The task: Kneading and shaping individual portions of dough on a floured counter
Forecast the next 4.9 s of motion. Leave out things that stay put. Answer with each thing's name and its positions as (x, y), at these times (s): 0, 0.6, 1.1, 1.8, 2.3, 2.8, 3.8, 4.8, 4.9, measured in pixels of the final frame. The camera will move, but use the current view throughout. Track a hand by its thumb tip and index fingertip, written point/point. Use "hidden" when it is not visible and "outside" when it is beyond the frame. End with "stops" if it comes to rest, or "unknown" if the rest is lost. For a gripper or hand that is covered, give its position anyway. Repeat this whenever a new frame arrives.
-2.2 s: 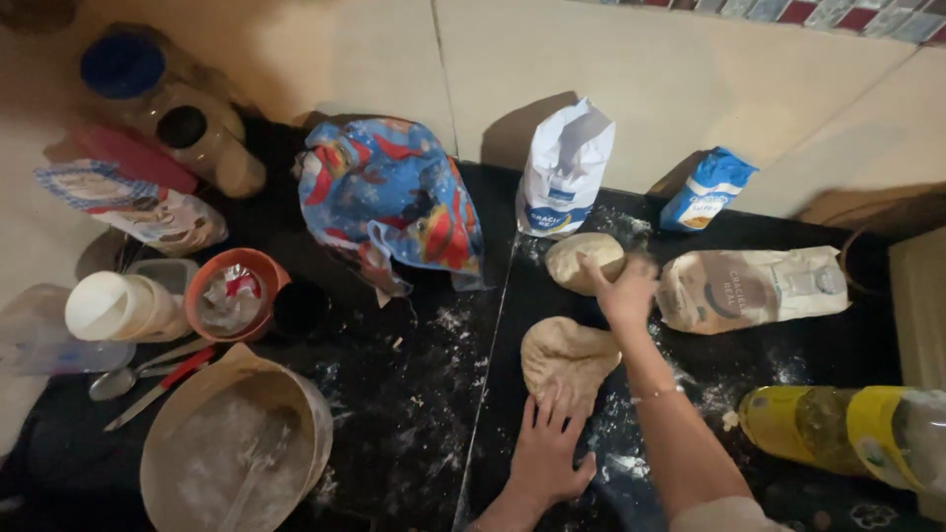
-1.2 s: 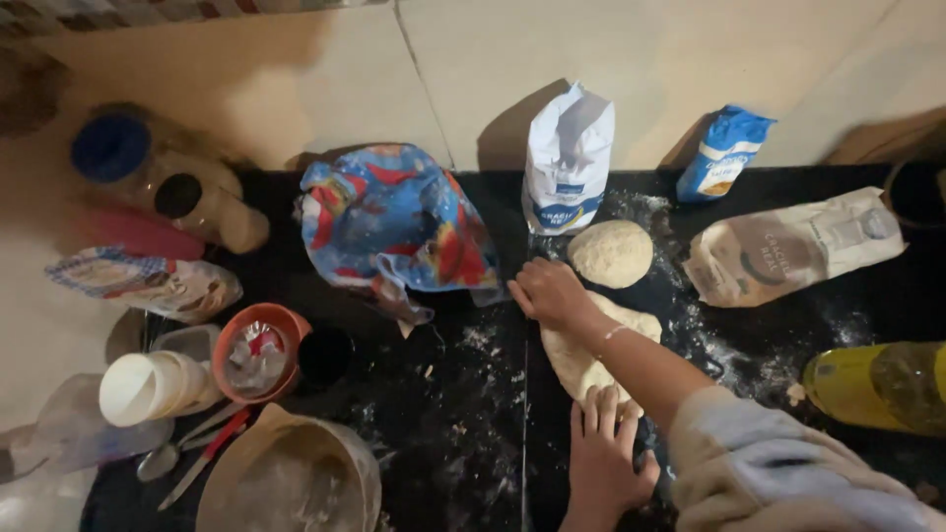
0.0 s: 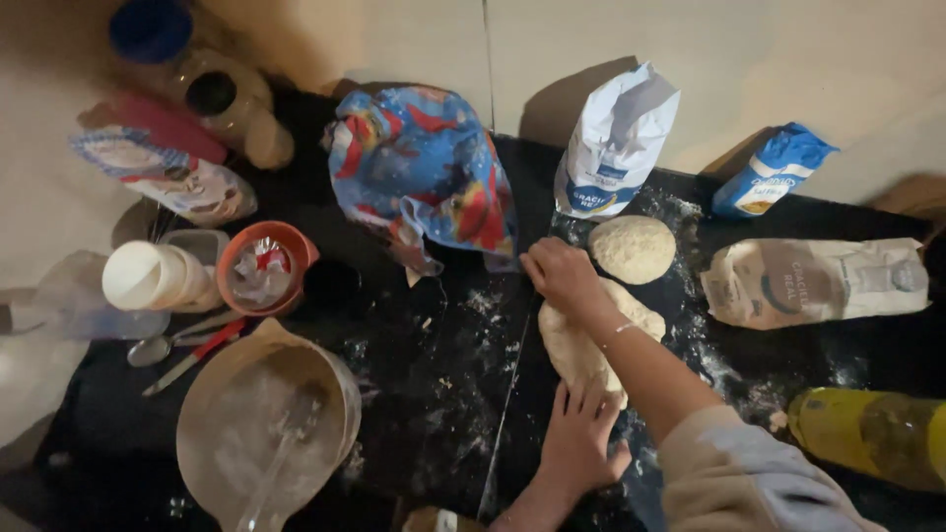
large pale dough portion: (594, 343) (621, 341) (605, 338) (612, 336) (623, 336) (613, 331) (584, 329) (591, 339) (581, 330)
left hand: (621, 448)/(620, 396) (623, 450)/(617, 398) (620, 441)/(616, 401) (596, 427)/(602, 389) (555, 407)/(544, 373) (576, 410)/(556, 365) (608, 453)/(604, 400) stops
right hand: (523, 264)/(536, 273) (537, 348)/(570, 359) (515, 279)/(537, 289) (530, 315)/(550, 323) (565, 390)/(592, 388) (574, 301)/(585, 313) (547, 243)/(557, 252) (537, 279)/(556, 298) (537, 252)/(556, 267)

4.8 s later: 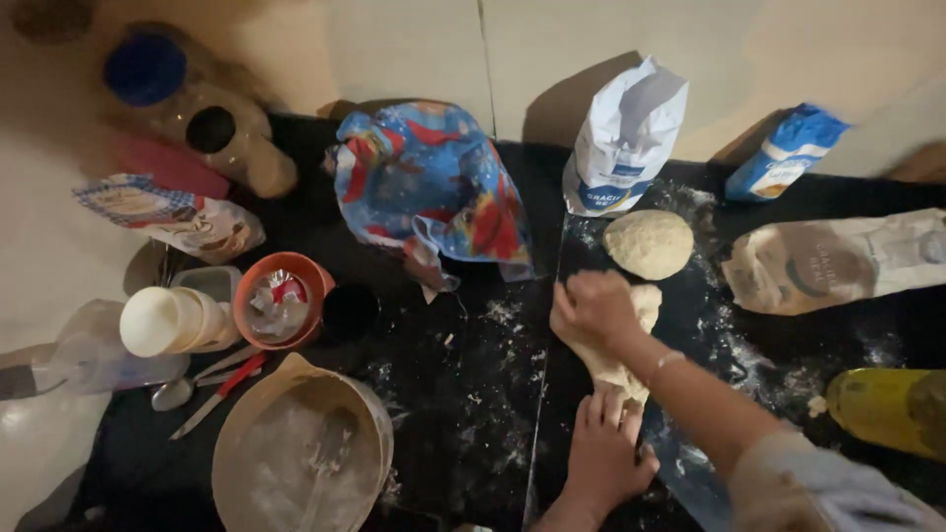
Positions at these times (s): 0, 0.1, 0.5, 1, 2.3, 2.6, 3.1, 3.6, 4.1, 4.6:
large pale dough portion: (618, 343) (607, 335) (629, 352) (620, 347) (602, 335) (635, 346) (621, 333) (648, 350) (658, 380) (637, 321)
left hand: (648, 454)/(636, 404) (648, 453)/(637, 404) (649, 452)/(640, 400) (645, 448)/(630, 405) (636, 441)/(628, 397) (629, 436)/(627, 424) (603, 424)/(606, 425) (584, 415)/(572, 397) (609, 417)/(589, 392) (595, 331)/(587, 305)
right hand: (557, 287)/(577, 305) (554, 260)/(573, 273) (567, 341)/(598, 349) (541, 313)/(565, 327) (525, 262)/(541, 272) (564, 369)/(589, 371) (534, 332)/(555, 341) (572, 360)/(591, 373) (716, 344)/(722, 337) (628, 329)/(660, 300)

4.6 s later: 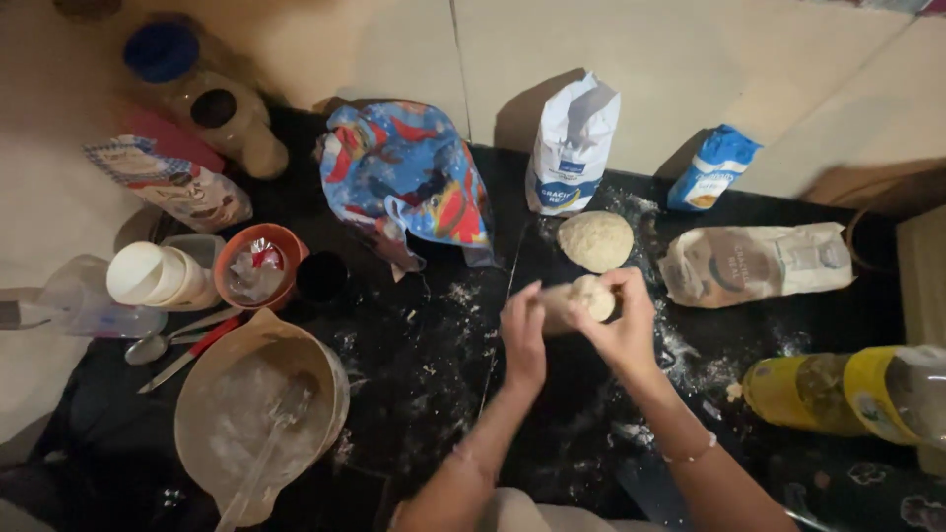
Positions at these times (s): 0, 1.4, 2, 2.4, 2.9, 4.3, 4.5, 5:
large pale dough portion: (576, 303) (551, 333) (546, 323) (556, 386) (553, 328) (556, 297) (546, 298) (565, 347)
left hand: (540, 310)/(536, 289) (539, 285)/(526, 294) (538, 251)/(535, 275) (551, 358)/(544, 341) (551, 286)/(548, 283) (555, 259)/(545, 267) (549, 238)/(549, 249) (567, 304)/(552, 310)
right hand: (567, 308)/(596, 284) (556, 292)/(556, 288) (552, 266)/(551, 281) (555, 348)/(561, 377) (566, 281)/(569, 309) (575, 261)/(579, 276) (566, 271)/(567, 288) (579, 305)/(563, 307)

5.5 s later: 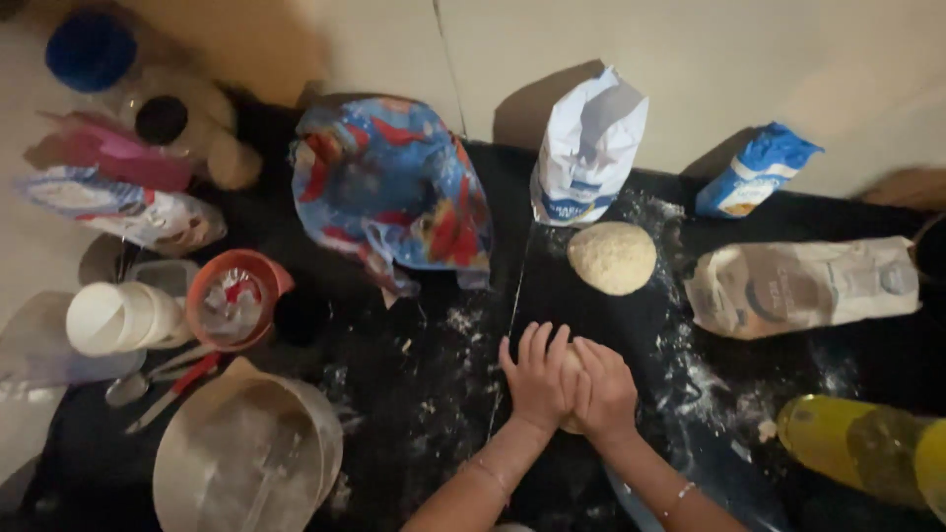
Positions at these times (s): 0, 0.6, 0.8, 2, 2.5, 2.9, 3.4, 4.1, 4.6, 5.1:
large pale dough portion: (571, 381) (546, 344) (569, 397) (579, 388) (582, 370) (573, 310) (577, 397) (557, 344) (570, 361) (562, 390)
left hand: (572, 361)/(564, 327) (573, 266)/(552, 301) (572, 339)/(559, 358) (580, 320)/(573, 321) (579, 370)/(566, 329) (571, 244)/(564, 239) (576, 347)/(566, 356) (546, 284)/(539, 283) (548, 309)/(554, 334) (548, 373)/(548, 349)
right hand: (584, 371)/(579, 340) (582, 339)/(584, 325) (592, 359)/(583, 351) (622, 332)/(606, 334) (593, 364)/(597, 335) (611, 273)/(604, 289) (599, 348)/(585, 351) (572, 291)/(574, 292) (623, 329)/(592, 335) (591, 355)/(577, 355)

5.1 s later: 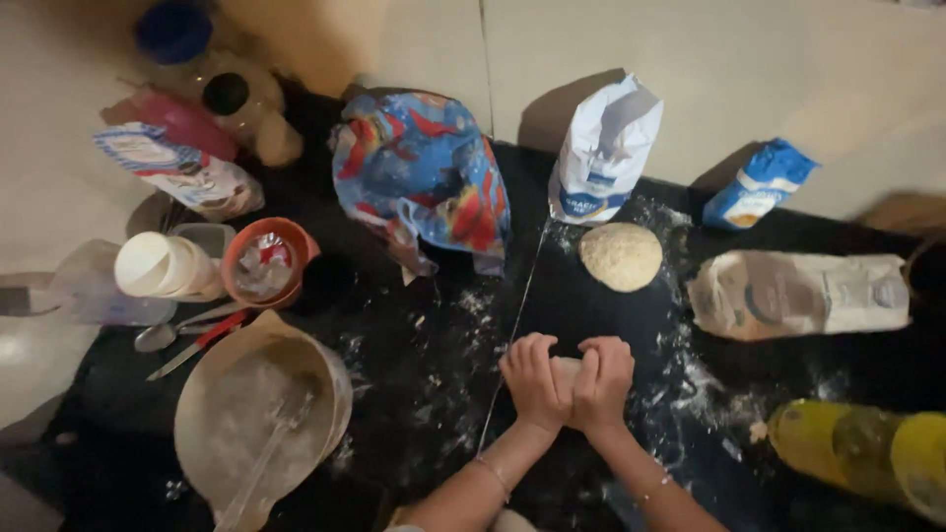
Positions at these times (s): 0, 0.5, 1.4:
large pale dough portion: (566, 381) (575, 341) (579, 355)
left hand: (555, 362)/(556, 341) (581, 249)/(580, 275) (576, 325)/(566, 296)
right hand: (595, 352)/(583, 352) (626, 287)/(598, 301) (601, 316)/(599, 312)

